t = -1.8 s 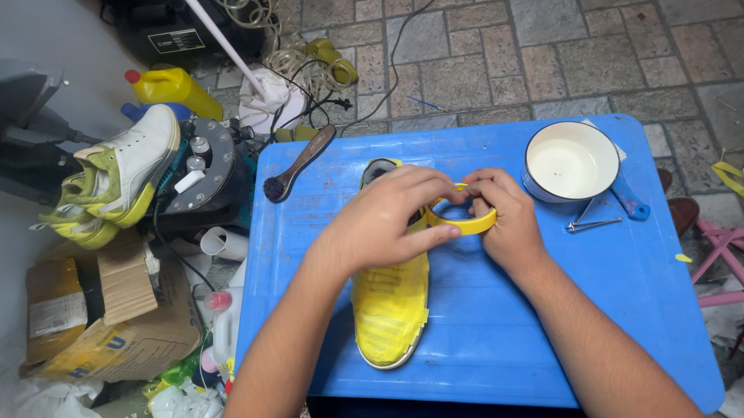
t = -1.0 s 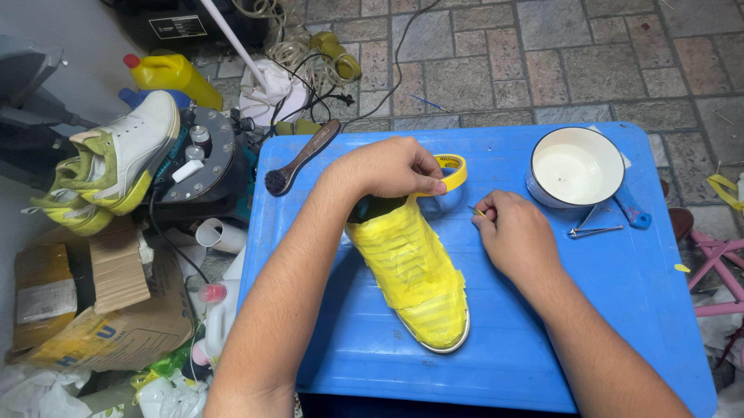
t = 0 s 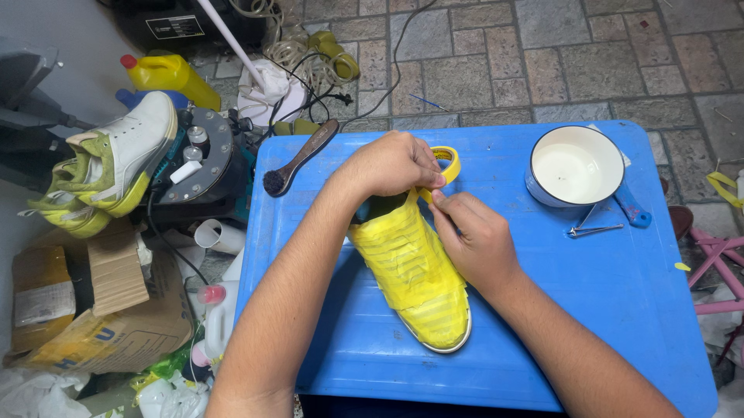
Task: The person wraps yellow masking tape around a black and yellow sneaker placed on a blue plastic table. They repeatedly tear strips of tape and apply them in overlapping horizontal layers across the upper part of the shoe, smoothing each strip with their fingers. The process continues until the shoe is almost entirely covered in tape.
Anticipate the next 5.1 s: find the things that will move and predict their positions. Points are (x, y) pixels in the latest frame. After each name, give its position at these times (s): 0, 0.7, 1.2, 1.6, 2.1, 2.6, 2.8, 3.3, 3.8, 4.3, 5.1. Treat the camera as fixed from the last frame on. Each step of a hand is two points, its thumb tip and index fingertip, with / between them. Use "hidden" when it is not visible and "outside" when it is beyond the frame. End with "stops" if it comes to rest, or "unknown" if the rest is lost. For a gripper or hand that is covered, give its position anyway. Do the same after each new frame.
sneaker covered in yellow tape: (407, 255) (407, 255) (399, 257) (392, 257) (402, 258) (396, 257) (393, 257) (397, 253) (401, 254) (401, 247) (408, 241)
roll of yellow masking tape: (439, 166) (290, 196) (287, 239) stops
small blade with yellow wrapped handle: (446, 209) (456, 219) (454, 221) (452, 223) (452, 223) (452, 223) (452, 223) (452, 223) (452, 223) (452, 223) (460, 219)
left hand: (439, 183)/(437, 176) (308, 222)/(300, 219) (325, 236)/(309, 212) (362, 231)/(369, 198) (414, 232)/(410, 195) (403, 231)/(404, 206) (379, 221)/(381, 212) (385, 207)/(381, 213) (352, 224)/(351, 187) (349, 248)/(340, 185) (342, 112)/(382, 107)
right hand: (432, 210)/(434, 199) (458, 221)/(456, 211) (417, 254)/(410, 200) (430, 233)/(434, 210) (426, 243)/(420, 210) (418, 240)/(419, 212) (421, 240)/(415, 219) (419, 228)/(408, 209) (410, 253)/(427, 180) (421, 239)/(426, 176) (459, 223)/(458, 210)

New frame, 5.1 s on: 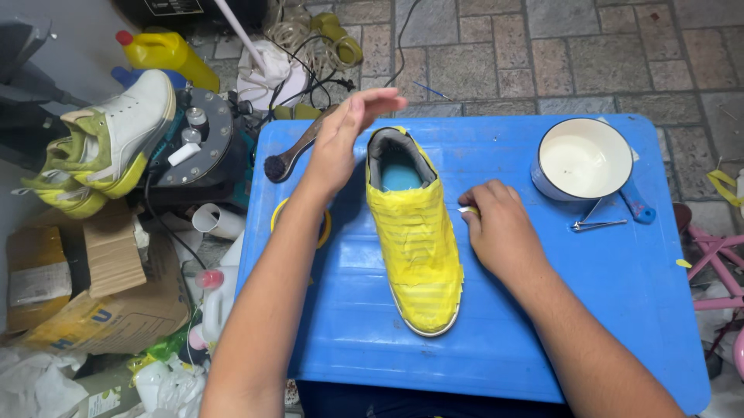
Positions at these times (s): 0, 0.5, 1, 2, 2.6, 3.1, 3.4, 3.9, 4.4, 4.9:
sneaker covered in yellow tape: (414, 232) (409, 219) (403, 211) (389, 195) stops
roll of yellow masking tape: (300, 224) (300, 224) (300, 224) (334, 286) (423, 289) (441, 267) (426, 274) (450, 273) (444, 279) (432, 291)
small blade with yellow wrapped handle: (468, 211) hidden hidden hidden (496, 224) stops
left hand: (354, 97)/(394, 94) (299, 110)/(361, 129) (319, 207)/(304, 147) (311, 270)/(302, 257) (409, 270)/(395, 265) (433, 326)/(419, 257) (418, 295)/(407, 241) (418, 281)/(416, 266) (422, 294)/(414, 281) (418, 296)/(420, 276)
right hand: (466, 215)/(466, 202) (452, 223)/(447, 188) (503, 196)/(497, 176) (444, 237)/(452, 190) (447, 279)/(431, 264) (471, 254)/(456, 239) (464, 281)/(456, 250) (430, 308)/(442, 290) (428, 314)/(435, 301) (447, 295)/(444, 288)

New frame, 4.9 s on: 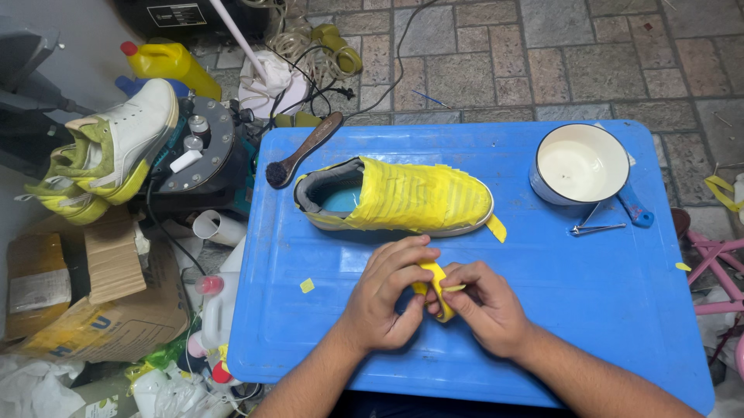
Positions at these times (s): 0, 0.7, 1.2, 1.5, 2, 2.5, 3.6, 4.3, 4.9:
roll of yellow masking tape: (435, 290) (436, 313) (406, 269) (403, 265) (402, 263) (404, 259) (399, 256) stops
left hand: (422, 295)/(424, 275) (438, 287)/(435, 272) (382, 256)/(370, 255) (376, 256)/(366, 256) (375, 254)/(365, 255) (378, 251)/(368, 252) (374, 249)/(365, 249) stops
right hand: (449, 295)/(446, 288) (462, 275)/(459, 273) (486, 223)/(495, 222) (482, 220)/(494, 221) (481, 215)/(494, 217) (482, 209)/(494, 204) (490, 199)/(498, 194) (488, 216)/(496, 206) (490, 221)/(488, 204)

